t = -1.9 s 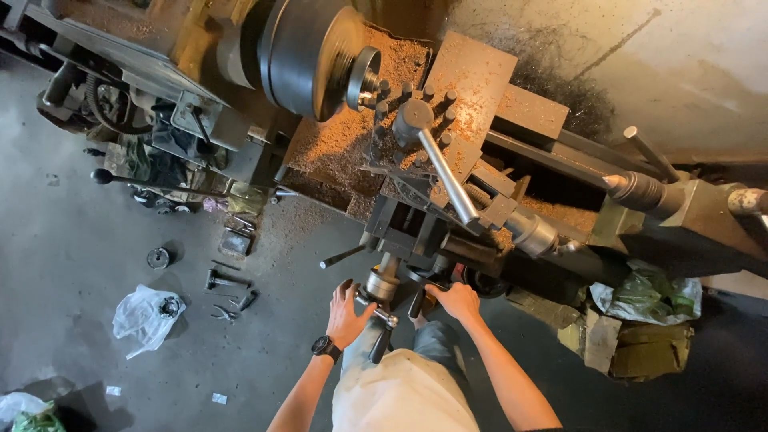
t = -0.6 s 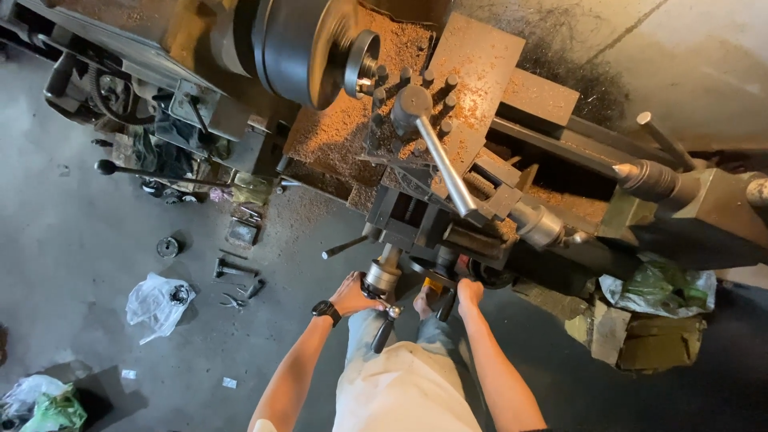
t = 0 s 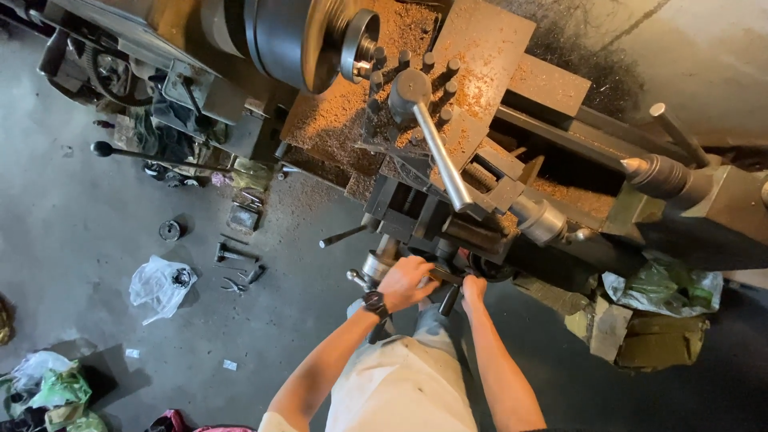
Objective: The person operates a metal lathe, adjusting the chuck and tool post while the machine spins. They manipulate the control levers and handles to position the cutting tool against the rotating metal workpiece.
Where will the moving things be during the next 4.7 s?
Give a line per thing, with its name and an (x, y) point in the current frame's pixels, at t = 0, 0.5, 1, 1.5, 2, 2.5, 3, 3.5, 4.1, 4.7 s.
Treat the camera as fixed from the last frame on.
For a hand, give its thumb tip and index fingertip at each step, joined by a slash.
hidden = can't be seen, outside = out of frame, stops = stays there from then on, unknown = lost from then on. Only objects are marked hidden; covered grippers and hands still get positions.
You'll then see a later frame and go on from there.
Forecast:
left hand: (437, 282)/(434, 268) (441, 281)/(434, 270) (448, 285)/(436, 274) (454, 287)/(442, 275) (454, 290)/(446, 272) (445, 285)/(433, 274) (451, 288)/(441, 276) (457, 289)/(447, 279) (445, 282)/(430, 272) (452, 285)/(435, 275)
right hand: (470, 280)/(472, 277) (470, 280)/(469, 280) (456, 294)/(463, 282) (462, 277)/(466, 279) (464, 274)/(470, 276) (465, 279)/(460, 280) (467, 276)/(468, 283) (464, 277)/(467, 282) (468, 277)/(469, 277) (472, 275)/(472, 281)

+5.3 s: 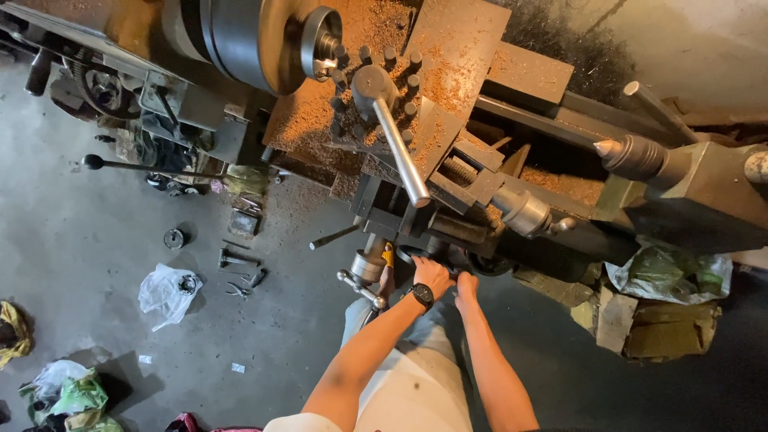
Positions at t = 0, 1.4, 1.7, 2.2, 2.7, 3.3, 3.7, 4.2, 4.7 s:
left hand: (454, 283)/(436, 270) (447, 282)/(435, 270) (450, 281)/(439, 271) (449, 286)/(440, 272) (435, 272)/(422, 266) (444, 278)/(432, 268) (451, 282)/(440, 273) stops
right hand: (458, 278)/(463, 276) (466, 273)/(467, 278) (459, 272)/(465, 277) (463, 274)/(467, 275) (462, 264)/(462, 270) (462, 258)/(457, 259) (462, 282)/(454, 283) (431, 290)/(435, 283) (392, 278)/(394, 272)

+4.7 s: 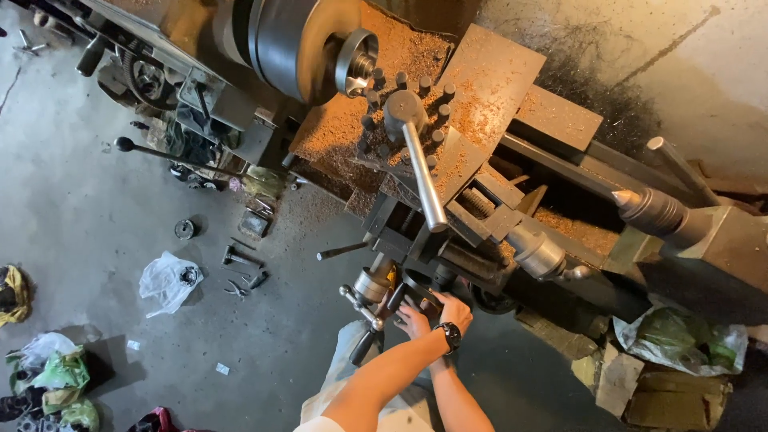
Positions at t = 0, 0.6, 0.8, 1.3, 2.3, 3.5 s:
short black switch lever: (204, 104) (204, 104) (196, 99) (192, 104) stops
left hand: (462, 314)/(455, 311) (233, 135)/(215, 137) (211, 110)/(190, 98) (254, 236)/(247, 232) (191, 120)/(170, 107) (176, 107)/(180, 104)
right hand: (397, 304)/(399, 298) (456, 324)/(450, 330) (459, 325)/(463, 329) (455, 319)/(455, 336) (438, 309)/(449, 318) (442, 317)/(442, 323)

